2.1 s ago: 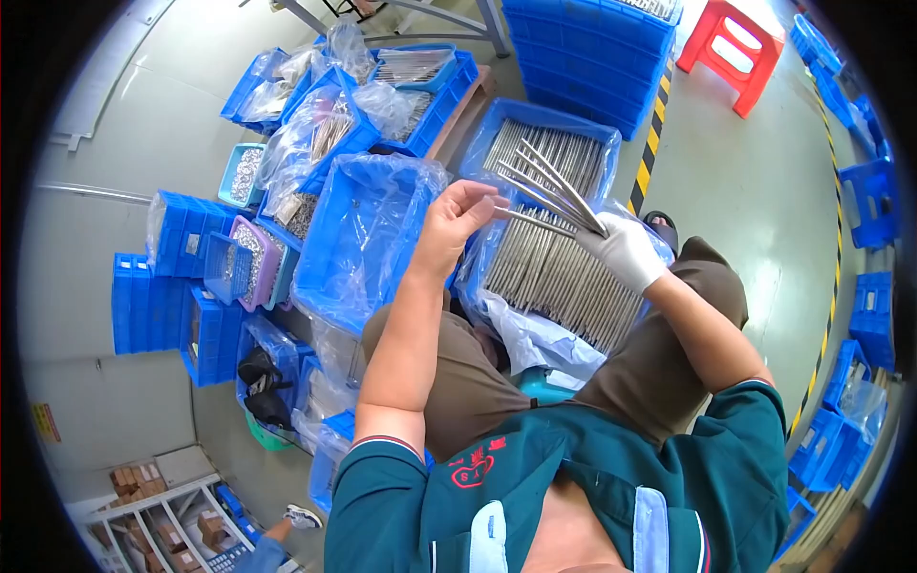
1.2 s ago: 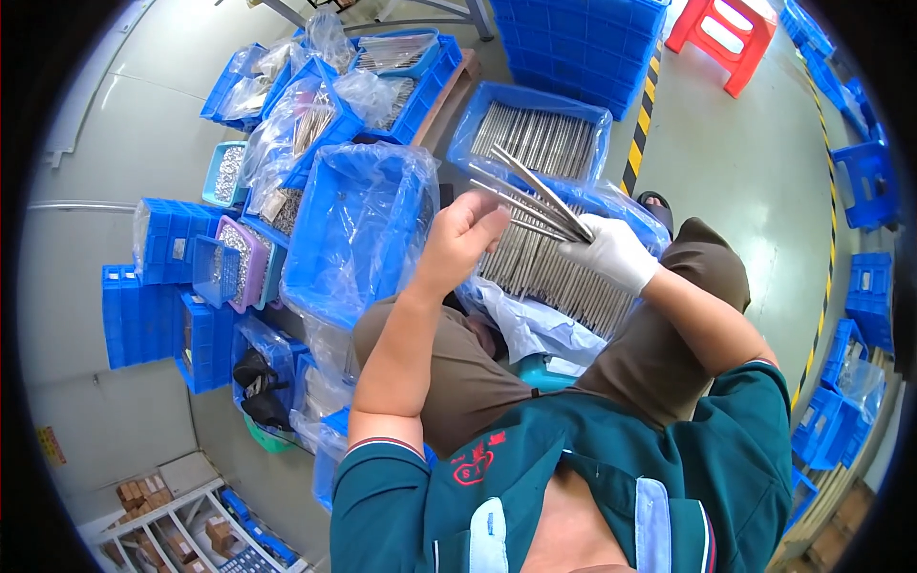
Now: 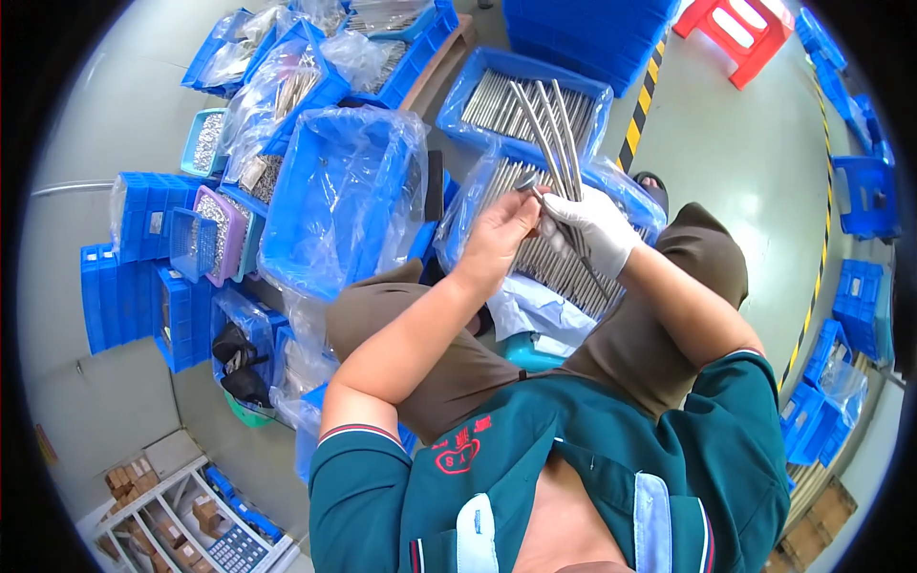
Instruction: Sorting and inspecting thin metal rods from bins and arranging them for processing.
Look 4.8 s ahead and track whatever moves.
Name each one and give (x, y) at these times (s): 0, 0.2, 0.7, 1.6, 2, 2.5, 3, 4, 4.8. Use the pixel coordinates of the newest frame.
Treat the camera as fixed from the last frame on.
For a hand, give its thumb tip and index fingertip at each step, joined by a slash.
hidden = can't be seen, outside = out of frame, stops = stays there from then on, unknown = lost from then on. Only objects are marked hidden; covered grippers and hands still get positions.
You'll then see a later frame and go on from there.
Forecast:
small round metal ring gauge: (526, 182) (524, 168) hidden hidden hidden hidden hidden (460, 156) (459, 176)
bunch of thin steel rods: (559, 150) (556, 145) (564, 137) (570, 160) (573, 161) (568, 157) (547, 160) (548, 153) (551, 169)
thin steel rod: (573, 246) (534, 240) (453, 226) (290, 134) (287, 107) hidden hidden hidden hidden
left hand: (534, 203)/(547, 198) (527, 182)/(543, 183) (546, 212)/(539, 211) (257, 139)/(266, 144) (276, 122)/(280, 119) (353, 99)/(362, 102) (556, 186)/(569, 196) (440, 148)/(465, 142) (460, 177)/(469, 167)
right hand: (549, 195)/(543, 203) (550, 190)/(543, 191) (554, 204)/(562, 200) (583, 216)/(587, 219) (580, 205)/(590, 211) (576, 201)/(583, 203) (556, 207)/(567, 194) (571, 200)/(586, 195) (583, 204)/(597, 199)

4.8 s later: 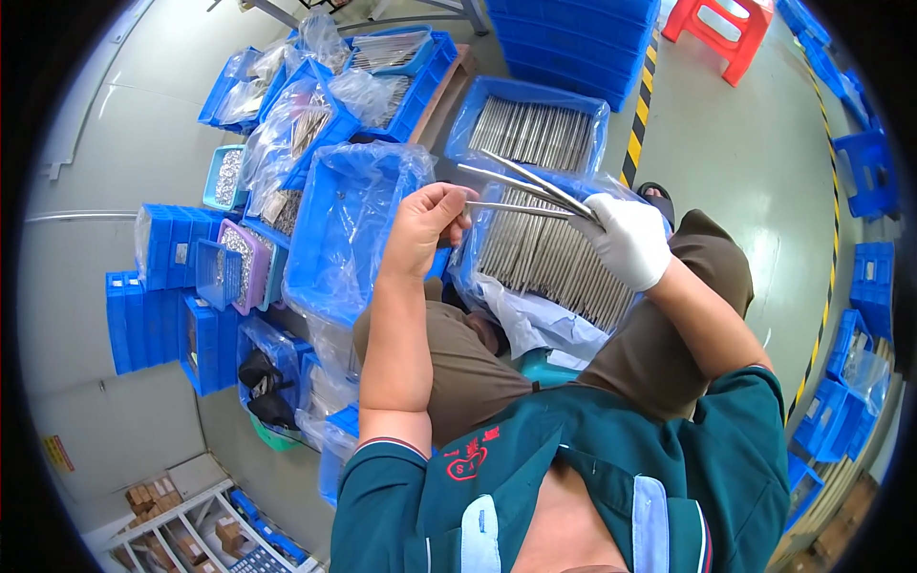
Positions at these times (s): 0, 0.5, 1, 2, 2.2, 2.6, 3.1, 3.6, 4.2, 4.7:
small round metal ring gauge: (461, 203) (465, 199) (481, 212) (476, 213) (470, 211) hidden hidden hidden (443, 173) (472, 186)
thin steel rod: (526, 211) (522, 220) (526, 222) (529, 226) (526, 229) (515, 224) (297, 196) (288, 139) hidden hidden
left hand: (462, 204)/(470, 195) (469, 203)/(469, 188) (484, 219)/(483, 197) (479, 212)/(481, 204) (469, 209)/(472, 202) (480, 217)/(486, 225) (283, 213)/(295, 220) (287, 151)/(298, 151) (434, 161)/(444, 162) (455, 171)/(476, 177)
right hand: (576, 220)/(590, 214) (567, 229)/(576, 229) (571, 228)/(578, 222) (572, 230)/(577, 224) (569, 231)/(574, 228) (565, 226)/(578, 221) (575, 225)/(585, 226) (577, 225)/(590, 235) (561, 215)/(574, 222) (577, 219)/(587, 228)

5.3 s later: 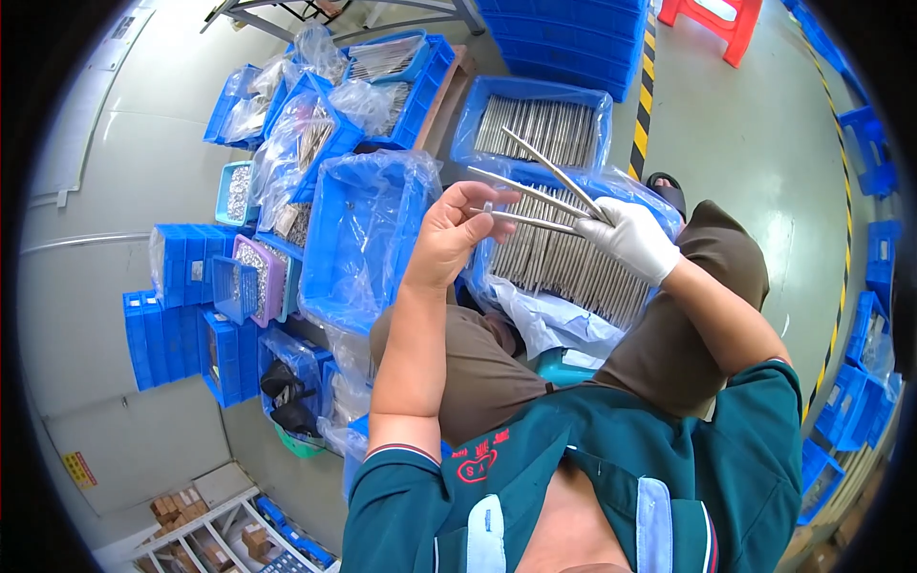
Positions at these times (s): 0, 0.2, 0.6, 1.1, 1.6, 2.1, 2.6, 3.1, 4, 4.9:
small round metal ring gauge: (487, 209) (487, 203) (457, 193) (476, 206) (471, 194) (489, 208) (451, 185) (430, 192) (418, 200) (407, 198)
bunch of thin steel rods: (549, 199) (549, 192) (539, 211) (541, 221) (530, 251) (528, 261) (580, 199) (588, 136) (591, 139) hidden
left hand: (485, 207)/(489, 190) (488, 204)/(493, 193) (443, 178)/(462, 182) (478, 204)/(486, 190) (460, 185)/(478, 184) (492, 211)/(500, 195) (433, 176)/(451, 176) (412, 182)/(438, 180) (399, 188)/(428, 187) (392, 190)/(413, 191)
right hand: (581, 223)/(589, 223) (579, 220)/(589, 221) (579, 230)/(587, 230) (578, 237)/(588, 237) (570, 258)/(586, 256) (568, 264)/(581, 265) (585, 216)/(581, 223) (582, 145)/(581, 148) (596, 139)/(599, 141) (557, 236)/(572, 234)

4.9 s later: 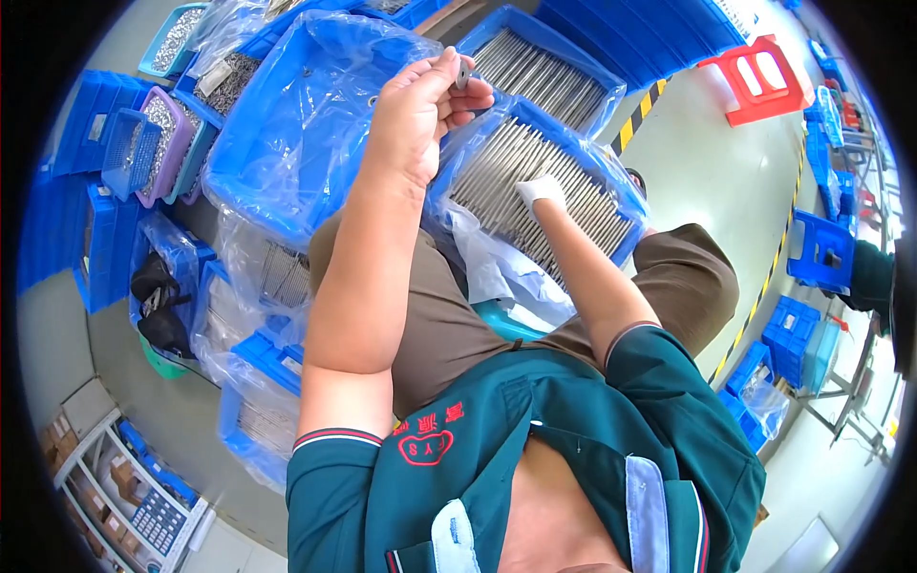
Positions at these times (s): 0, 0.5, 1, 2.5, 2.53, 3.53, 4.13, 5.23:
small round metal ring gauge: (461, 72) (421, 74) (419, 63) (488, 70) (492, 71) (530, 101) (546, 124) (551, 123)
bunch of thin steel rods: (527, 189) (516, 178) (560, 189) (612, 105) (612, 106) (604, 132) (621, 126) (604, 139)
left hand: (452, 52)/(471, 67) (404, 58)/(433, 64) (404, 46)/(432, 55) (461, 54)/(491, 61) (467, 55)/(496, 62) (527, 83)/(530, 89) (556, 124)/(546, 118) (559, 136)/(559, 115)
right hand: (522, 184)/(533, 188) (511, 174)/(525, 174) (555, 181)/(558, 182) (610, 144)/(601, 160) (611, 147)/(604, 163) (606, 176)/(609, 179) (628, 170)/(639, 166) (616, 178)/(622, 179)

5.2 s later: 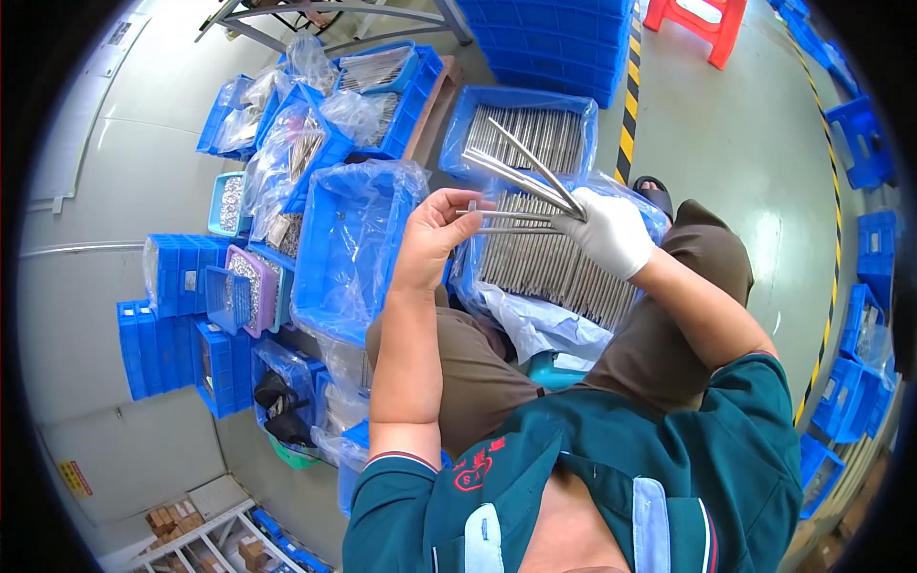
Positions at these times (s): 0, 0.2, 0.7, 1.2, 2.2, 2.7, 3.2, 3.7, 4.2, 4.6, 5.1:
small round metal ring gauge: (473, 209) (408, 202) (451, 198) (466, 209) (454, 208) (470, 216) (454, 211) (469, 218) (456, 210) (471, 219) (422, 198)
bunch of thin steel rods: (533, 191) (541, 181) (513, 224) (522, 229) (519, 236) (522, 239) (515, 251) (517, 252) (511, 287) (513, 288) (523, 230)
left hand: (481, 217)/(479, 198) (417, 189)/(423, 189) (439, 191)/(458, 190) (466, 213)/(472, 196) (449, 200)/(463, 197) (464, 215)/(469, 201) (447, 200)/(464, 201) (464, 213)/(470, 209) (447, 196)/(467, 201) (471, 216)/(482, 205) (407, 189)/(426, 188)
right hand: (558, 219)/(572, 214) (567, 209)/(578, 203) (552, 242)/(563, 258) (552, 250)/(566, 266) (553, 244)/(555, 244) (552, 249)/(554, 245) (548, 261)/(558, 261) (545, 265)/(557, 263) (540, 290)/(559, 292) (540, 292)/(560, 301) (552, 266)/(557, 280)

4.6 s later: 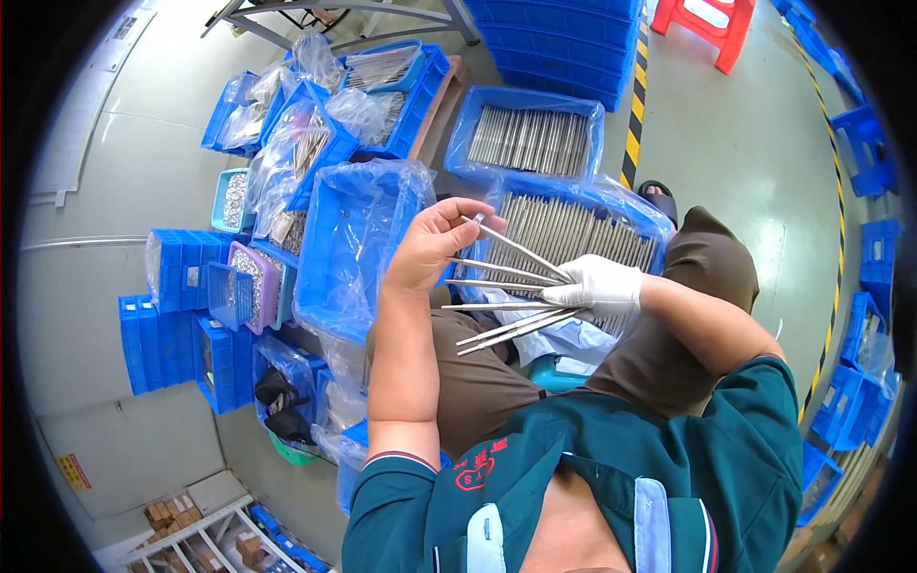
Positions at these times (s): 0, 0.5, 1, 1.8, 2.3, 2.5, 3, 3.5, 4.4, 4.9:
small round metal ring gauge: (477, 221) (427, 198) (392, 203) (369, 205) (365, 208) (369, 210) (380, 217) (385, 214) (360, 222) (427, 208)
bunch of thin steel rods: (519, 292) (530, 234) (520, 142) (480, 136) (478, 138) (478, 138) hidden hidden hidden hidden
bunch of thin steel rods: hidden hidden hidden hidden hidden hidden hidden (520, 240) (555, 222) (549, 232)
left hand: (477, 218)/(488, 207) (412, 189)/(431, 188) (371, 199)/(398, 192) (347, 206)/(377, 203) (344, 209)/(376, 205) (342, 211)/(378, 206) (360, 213)/(387, 204) (370, 210)/(392, 206) (344, 222)/(362, 217) (413, 201)/(430, 203)
right hand: (544, 295)/(564, 305) (557, 269)/(562, 283) (533, 164)/(539, 167) (484, 142)/(491, 148) (503, 144)/(512, 144) (502, 141)/(514, 137) (531, 146)/(534, 142) (512, 233)/(534, 227) (550, 231)/(557, 230) (565, 164)/(562, 182)

